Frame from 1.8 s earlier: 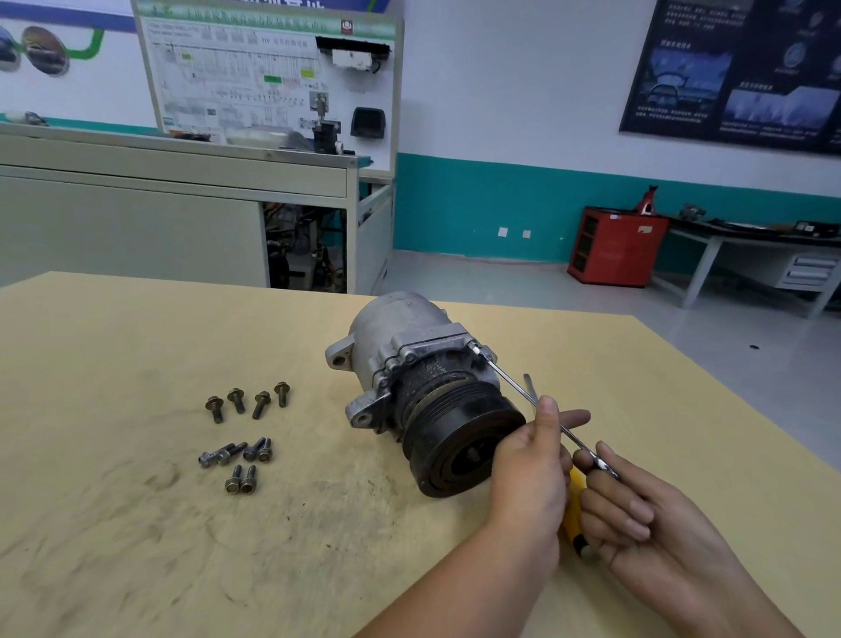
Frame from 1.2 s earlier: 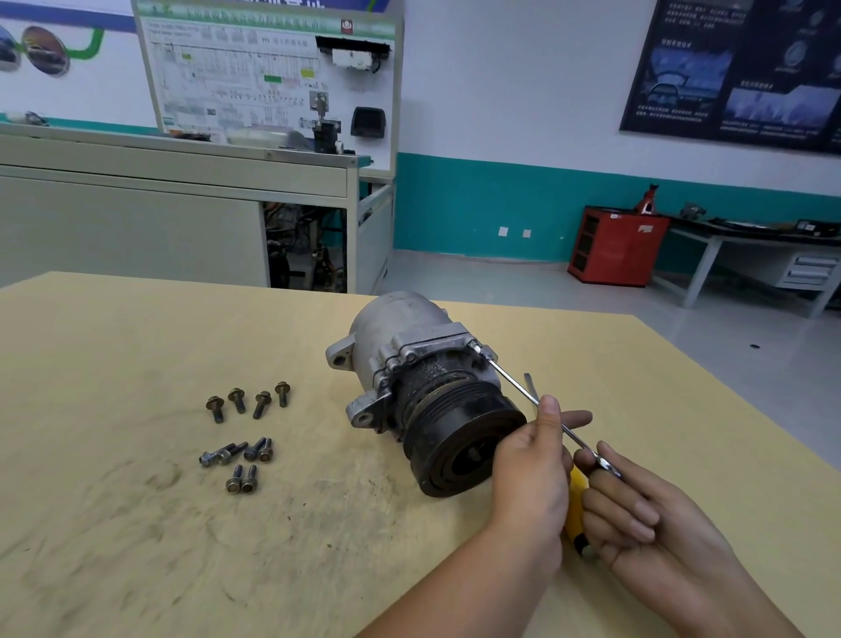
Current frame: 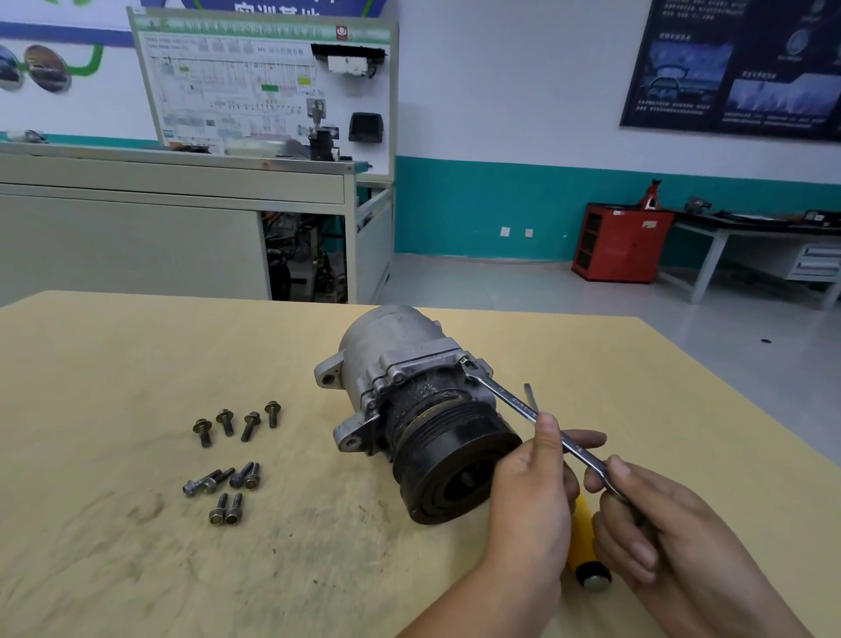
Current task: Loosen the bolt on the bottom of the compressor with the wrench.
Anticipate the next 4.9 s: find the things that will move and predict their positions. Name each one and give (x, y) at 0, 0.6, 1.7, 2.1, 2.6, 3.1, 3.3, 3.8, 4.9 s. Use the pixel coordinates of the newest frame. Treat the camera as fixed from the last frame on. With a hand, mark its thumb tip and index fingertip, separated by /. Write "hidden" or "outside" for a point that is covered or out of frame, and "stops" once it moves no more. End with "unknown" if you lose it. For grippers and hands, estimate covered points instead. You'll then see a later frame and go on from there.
silver open-end wrench: (549, 431) (551, 415) (539, 398) (537, 395) (522, 402) (519, 405) (521, 408) (532, 404) (528, 415)
left hand: (543, 413)/(607, 444) (548, 407)/(604, 440) (540, 395)/(589, 409) (535, 380)/(563, 421) (510, 383)/(583, 411) (533, 388)/(578, 420) (538, 401)/(581, 417) (540, 398)/(557, 439) (517, 393)/(587, 426)
right hand: (607, 461)/(581, 497) (614, 442)/(593, 480) (561, 416)/(604, 481) (549, 412)/(539, 404) (556, 426)/(570, 503) (564, 444)/(552, 457) (565, 458)/(542, 434) (558, 452)/(557, 459) (557, 483)/(566, 484)

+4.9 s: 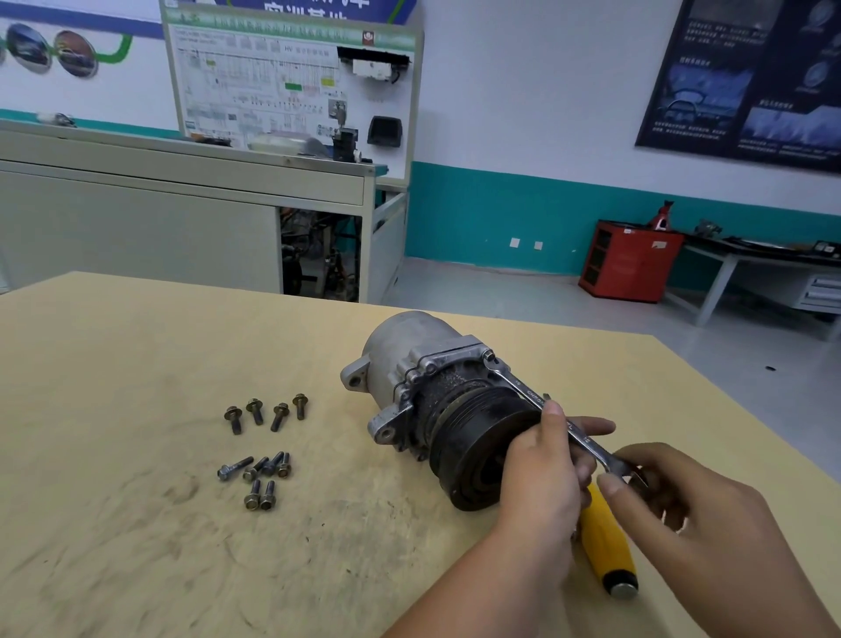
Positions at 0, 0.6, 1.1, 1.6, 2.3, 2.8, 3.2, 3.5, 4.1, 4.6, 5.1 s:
left hand: (549, 401)/(621, 437) (576, 397)/(601, 452) (553, 399)/(612, 439) (559, 403)/(626, 434) (553, 397)/(614, 430) (559, 401)/(625, 431) (549, 395)/(619, 429) (546, 398)/(622, 431) (564, 399)/(606, 429) (568, 394)/(616, 446) (549, 399)/(609, 443)
right hand: (590, 490)/(602, 491) (605, 470)/(595, 461) (591, 466)/(605, 490) (604, 454)/(619, 481) (598, 463)/(600, 481) (601, 466)/(618, 475) (591, 468)/(607, 483) (575, 462)/(600, 486) (607, 469)/(601, 466) (609, 459)/(613, 452) (588, 462)/(598, 484)

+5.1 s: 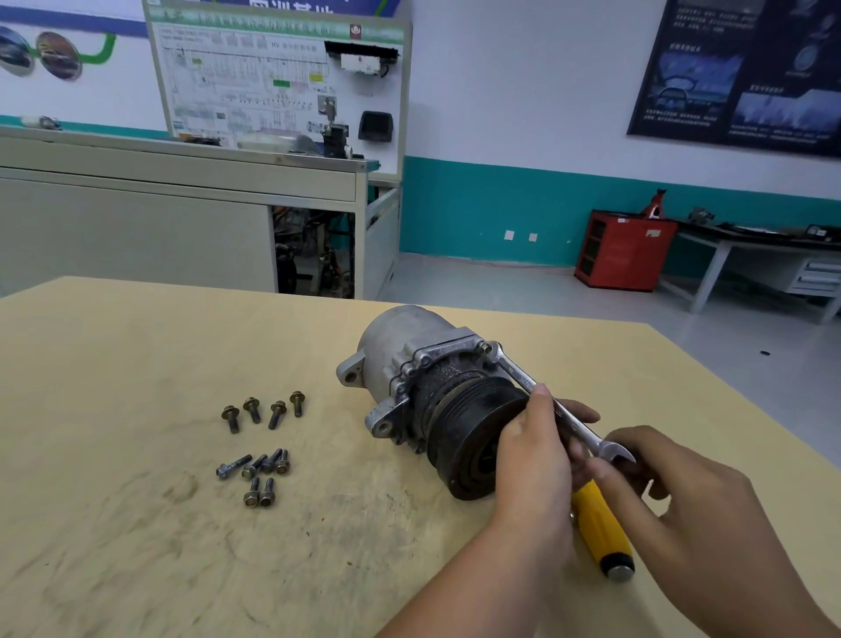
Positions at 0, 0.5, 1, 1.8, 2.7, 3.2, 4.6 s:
left hand: (544, 388)/(603, 429) (536, 384)/(611, 416) (552, 395)/(619, 433) (557, 385)/(615, 430) (560, 397)/(599, 411) (561, 402)/(602, 406) (560, 397)/(599, 403)
right hand: (582, 448)/(592, 469) (553, 478)/(588, 490) (603, 463)/(613, 498) (614, 446)/(611, 495) (612, 433)/(614, 464) (622, 421)/(617, 457) (595, 432)/(596, 449)

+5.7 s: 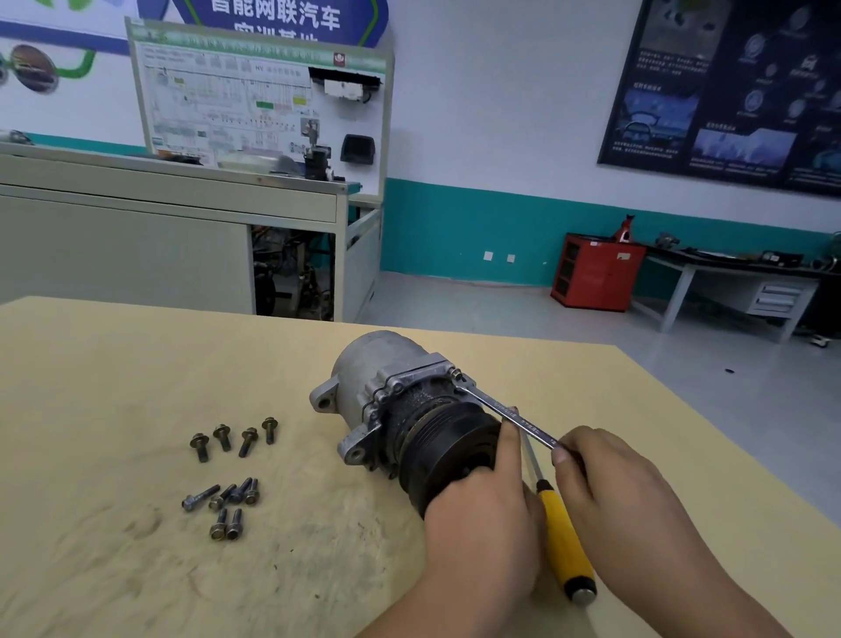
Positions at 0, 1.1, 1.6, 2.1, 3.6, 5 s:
silver open-end wrench: (526, 426) (513, 455) (512, 459) (515, 452) (531, 450) (503, 461)
left hand: (520, 465)/(510, 392) (454, 460)/(426, 402) (453, 461)/(431, 413) (453, 464)/(430, 416) (462, 478)/(441, 411) (466, 481)/(443, 429)
right hand: (555, 428)/(550, 453) (532, 489)/(506, 513) (531, 480)/(503, 512) (533, 467)/(507, 502) (553, 458)/(532, 497) (513, 485)/(494, 511)

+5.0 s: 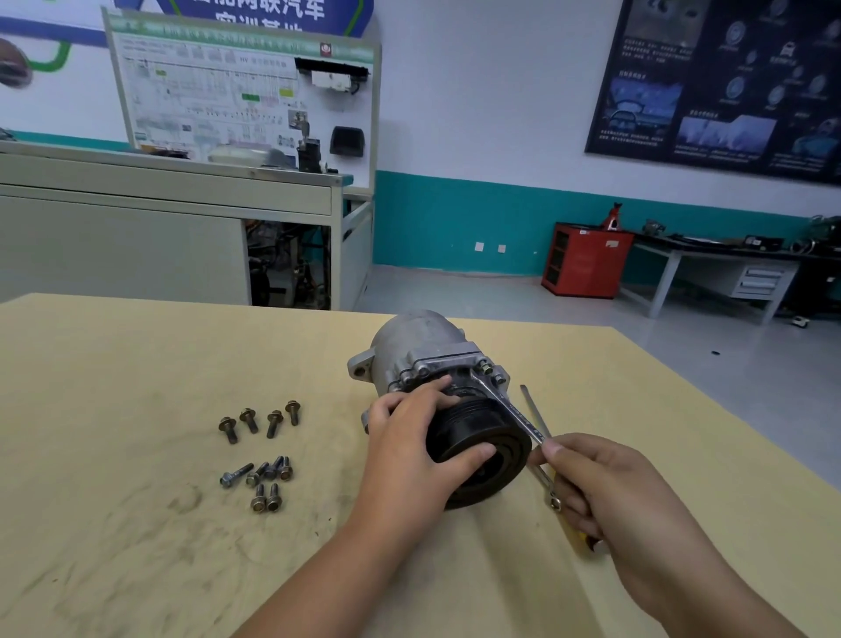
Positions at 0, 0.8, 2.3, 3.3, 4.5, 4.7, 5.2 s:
silver open-end wrench: (528, 426) (544, 422) (530, 424) (554, 438) (544, 423) (540, 428) (537, 427)
left hand: (494, 447)/(474, 397) (498, 450)/(475, 402) (492, 447)/(469, 377) (494, 449)/(470, 383) (495, 449)/(470, 389) (494, 449)/(468, 382) (494, 448)/(467, 379)
right hand: (539, 447)/(522, 472) (561, 439)/(536, 459) (531, 448)/(526, 445) (553, 439)/(537, 467) (547, 418)/(526, 431) (588, 448)/(530, 434) (574, 448)/(529, 443)

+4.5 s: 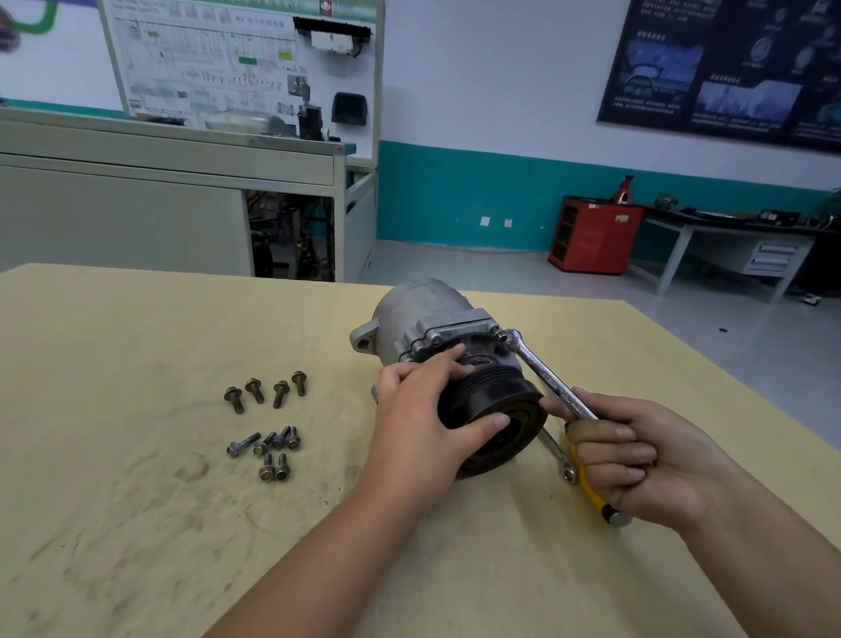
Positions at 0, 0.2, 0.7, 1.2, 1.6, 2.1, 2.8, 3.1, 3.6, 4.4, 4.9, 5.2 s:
silver open-end wrench: (564, 392) (562, 396) (558, 394) (572, 390) (562, 374) (556, 383) (559, 379) (559, 378) (557, 369) (569, 369) (565, 377) (576, 379)
left hand: (510, 419)/(485, 357) (509, 419)/(483, 349) (509, 418)/(481, 347) (509, 415)/(479, 345) (560, 372)/(547, 431) (570, 381)/(566, 438) (571, 377)/(562, 420) (572, 376)/(565, 414) (575, 358)/(577, 399) (536, 345)/(592, 358) (553, 351)/(594, 365) (552, 349)/(600, 379)
right hand: (567, 387)/(544, 400) (617, 416)/(549, 403) (602, 415)/(548, 412) (566, 393)/(564, 424) (564, 368)/(574, 394) (572, 381)/(585, 421) (573, 368)/(579, 401) (576, 365)/(575, 396) (576, 355)/(579, 388) (601, 392)/(637, 429) (592, 416)/(597, 440) (602, 425)/(604, 435)

